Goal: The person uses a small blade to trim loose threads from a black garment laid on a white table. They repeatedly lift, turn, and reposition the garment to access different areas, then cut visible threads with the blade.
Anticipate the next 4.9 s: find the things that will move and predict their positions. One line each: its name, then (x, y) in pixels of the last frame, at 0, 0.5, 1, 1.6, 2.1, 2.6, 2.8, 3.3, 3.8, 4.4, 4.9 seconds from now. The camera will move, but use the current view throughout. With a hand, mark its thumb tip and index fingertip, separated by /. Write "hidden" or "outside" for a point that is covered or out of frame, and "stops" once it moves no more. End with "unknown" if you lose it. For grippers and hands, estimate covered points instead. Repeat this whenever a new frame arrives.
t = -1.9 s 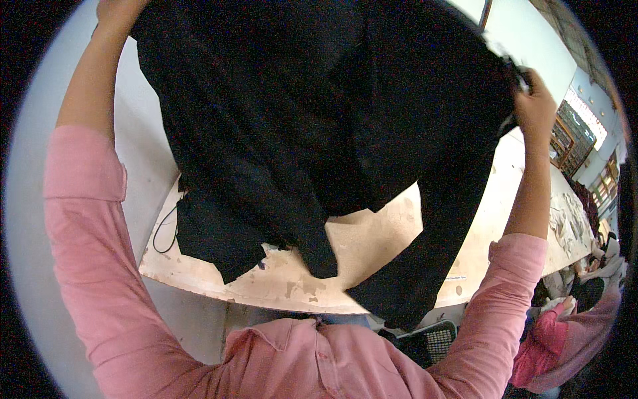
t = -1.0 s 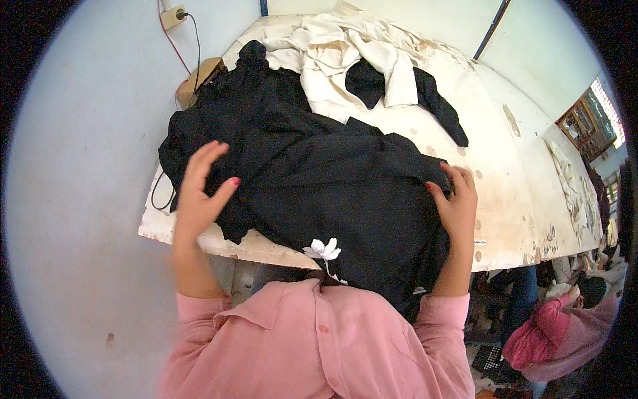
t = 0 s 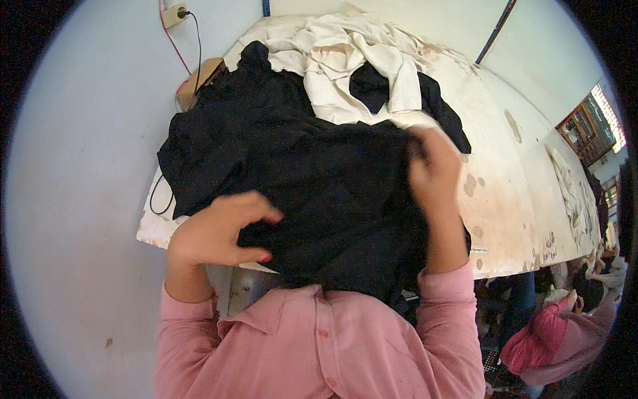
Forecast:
black garment: (324, 199) (324, 209) (330, 219) (334, 212) (326, 214) (318, 227) (319, 225) (325, 228) (326, 228) (334, 217) (310, 202)
small thread snips: (419, 152) (344, 240) (395, 167) (395, 174) (399, 179) (368, 230) (372, 226) (392, 205) (393, 205) (430, 228) (479, 212)
left hand: (262, 238)/(271, 219) (344, 201)/(355, 195) (344, 220)/(354, 209) (337, 159)/(329, 137) (331, 180)/(336, 169) (355, 204)/(363, 173) (352, 181)/(350, 177) (359, 207)/(350, 203) (354, 195)/(345, 207) (296, 122)/(308, 115) (217, 221)/(219, 188)
right hand: (410, 147)/(405, 132) (334, 222)/(336, 200) (367, 168)/(367, 154) (369, 170)/(382, 150) (390, 173)/(389, 161) (360, 222)/(349, 206) (344, 221)/(357, 189) (367, 194)/(365, 205) (364, 196)/(366, 205) (410, 214)/(432, 187) (457, 206)/(469, 188)

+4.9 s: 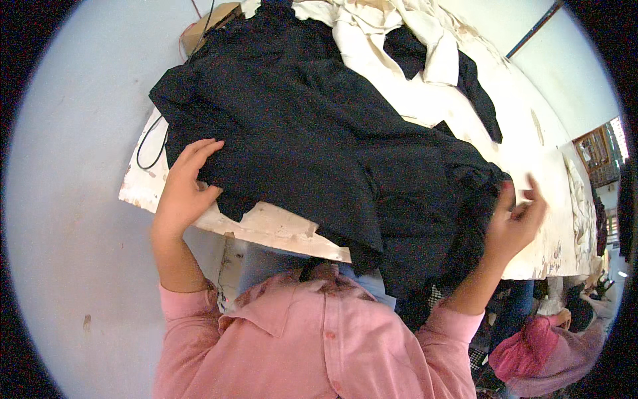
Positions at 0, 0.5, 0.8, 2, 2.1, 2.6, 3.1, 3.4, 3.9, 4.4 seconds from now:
black garment: (334, 165) (292, 175) (351, 129) (341, 156) (339, 153) (332, 157) (337, 177) (340, 166) (332, 161) (330, 166)
small thread snips: (518, 209) hidden hidden (365, 194) (326, 207) (340, 209) (351, 218) (336, 200) (306, 192) (316, 211)
left hand: (212, 179)/(218, 139) (98, 148)/(82, 134) (233, 29)/(213, 5) (259, 141)/(238, 107) (235, 147)/(223, 121) (265, 178)/(286, 165) (292, 197)/(290, 193) (297, 176)/(291, 175) (301, 170)/(288, 165) (284, 142)/(277, 150)
right hand: (496, 197)/(512, 181) (476, 256)/(475, 235) (540, 174)/(550, 174) (360, 183)/(373, 166) (335, 203)/(340, 185) (304, 209)/(314, 189) (321, 218)/(322, 211) (320, 210)/(322, 182) (304, 199)/(295, 186) (293, 227)/(299, 200)

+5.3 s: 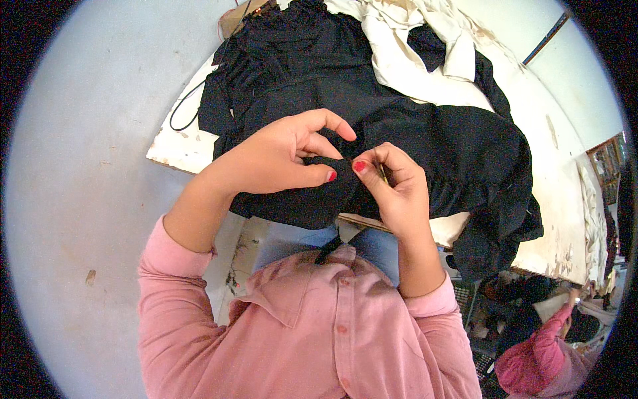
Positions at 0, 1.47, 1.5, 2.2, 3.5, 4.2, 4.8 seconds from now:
black garment: (379, 135) (382, 138) (381, 139) (381, 133) (371, 129) (378, 135) (367, 129)
small thread snips: (383, 174) (371, 173) (370, 174) (364, 170) (343, 225) (364, 224) (411, 202)
left hand: (332, 179)/(349, 141) (343, 182)/(356, 142) (343, 183)/(356, 143) (345, 180)/(359, 143) (317, 51)/(317, 40) (338, 77)/(350, 70) (331, 24)/(342, 12)
right hand: (354, 164)/(358, 164) (375, 186)/(374, 156) (375, 186)/(373, 156) (373, 183)/(367, 149) (347, 227)/(332, 205) (368, 219)/(357, 190) (400, 190)/(413, 155)

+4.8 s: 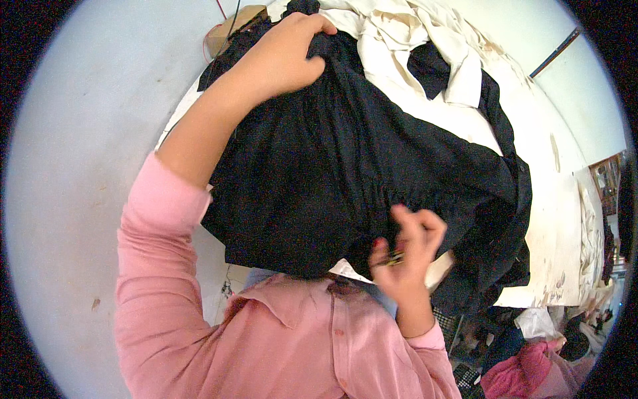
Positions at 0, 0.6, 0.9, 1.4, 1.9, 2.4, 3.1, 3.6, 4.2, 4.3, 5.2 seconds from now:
black garment: (354, 175) (351, 169) (372, 166) (409, 177) (371, 213) (368, 204) (367, 207) (371, 213) (356, 210) (354, 209) (361, 195)
small thread snips: (391, 259) (496, 242) (543, 252) (507, 241) (464, 228) (405, 247) (392, 233) (388, 243) (389, 247) (391, 246) (397, 270)
left hand: (317, 57)/(330, 40) (164, 110)/(175, 93) (394, 218)/(407, 180) (155, 53)/outside (347, 228)/(359, 193) (370, 82)/(370, 78) (355, 213)/(357, 197) (375, 191)/(369, 161) (326, 123)/(335, 132) (308, 109)/(321, 119) (358, 55)/(353, 38)
right hand: (382, 243)/(397, 213) (480, 225)/(486, 220) (521, 247)/(526, 215) (583, 231)/(580, 211) (439, 221)/(453, 192) (408, 245)/(406, 229) (400, 230)/(397, 209) (392, 233)/(392, 218) (393, 240)/(393, 225) (394, 241)/(394, 227) (392, 256)/(411, 239)

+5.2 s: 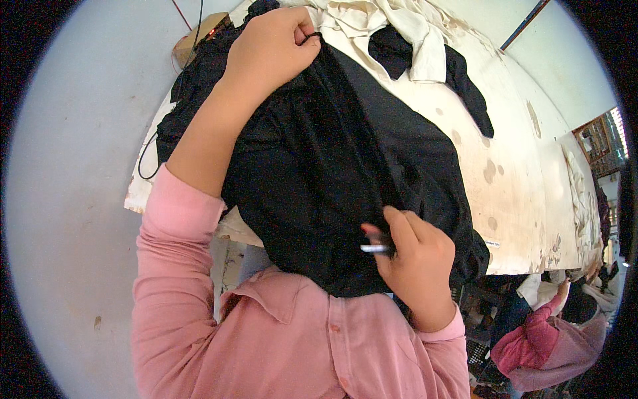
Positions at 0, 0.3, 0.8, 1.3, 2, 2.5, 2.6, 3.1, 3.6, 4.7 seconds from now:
black garment: (329, 175) (339, 190) (336, 209) (335, 197) (345, 224) (351, 228) (352, 229) (353, 206) (339, 221) (358, 214)
small thread snips: (377, 245) (402, 237) (404, 224) (434, 216) (429, 218) (426, 214) (422, 216) (404, 179) (380, 189) (436, 203)
left hand: (312, 45)/(306, 30) (348, 108)/(366, 87) (349, 188)/(348, 182) (342, 142)/(337, 148) (381, 221)/(391, 192) (378, 207)/(382, 188) (378, 203)/(380, 189) (368, 157)/(365, 165) (368, 167)/(367, 172) (355, 206)/(359, 194)
right hand: (370, 232)/(386, 212) (370, 230)/(382, 210) (369, 221)/(383, 193) (396, 208)/(407, 181) (397, 213)/(405, 191) (393, 206)/(396, 197) (390, 207)/(394, 197) (402, 199)/(400, 154) (392, 195)/(379, 182) (406, 194)/(412, 178)

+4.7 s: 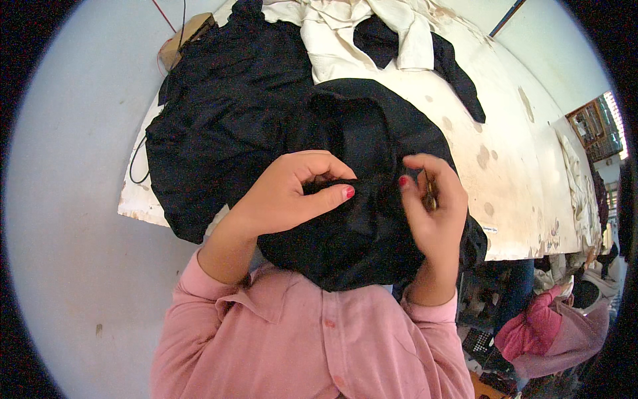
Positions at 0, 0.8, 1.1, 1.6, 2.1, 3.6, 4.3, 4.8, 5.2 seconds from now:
black garment: (349, 204) (347, 202) (348, 204) (345, 216) (321, 195) (342, 212) (342, 203) (355, 179) (338, 167)
small thread snips: (429, 190) (415, 188) (382, 197) (406, 189) (377, 236) (365, 193) (432, 184) (473, 185) (406, 185)
left hand: (345, 197)/(349, 185) (346, 186)/(353, 188) (346, 184)/(355, 189) (342, 201)/(352, 199) (275, 151)/(277, 146) (335, 192)/(342, 184) (326, 184)/(328, 143) (334, 168)/(338, 161) (365, 218)/(366, 201)
right hand: (397, 182)/(402, 166) (398, 194)/(404, 162) (379, 210)/(386, 175) (382, 199)/(385, 161) (377, 207)/(380, 205) (378, 204)/(377, 184) (393, 182)/(422, 158) (450, 190)/(465, 167) (389, 192)/(400, 161)

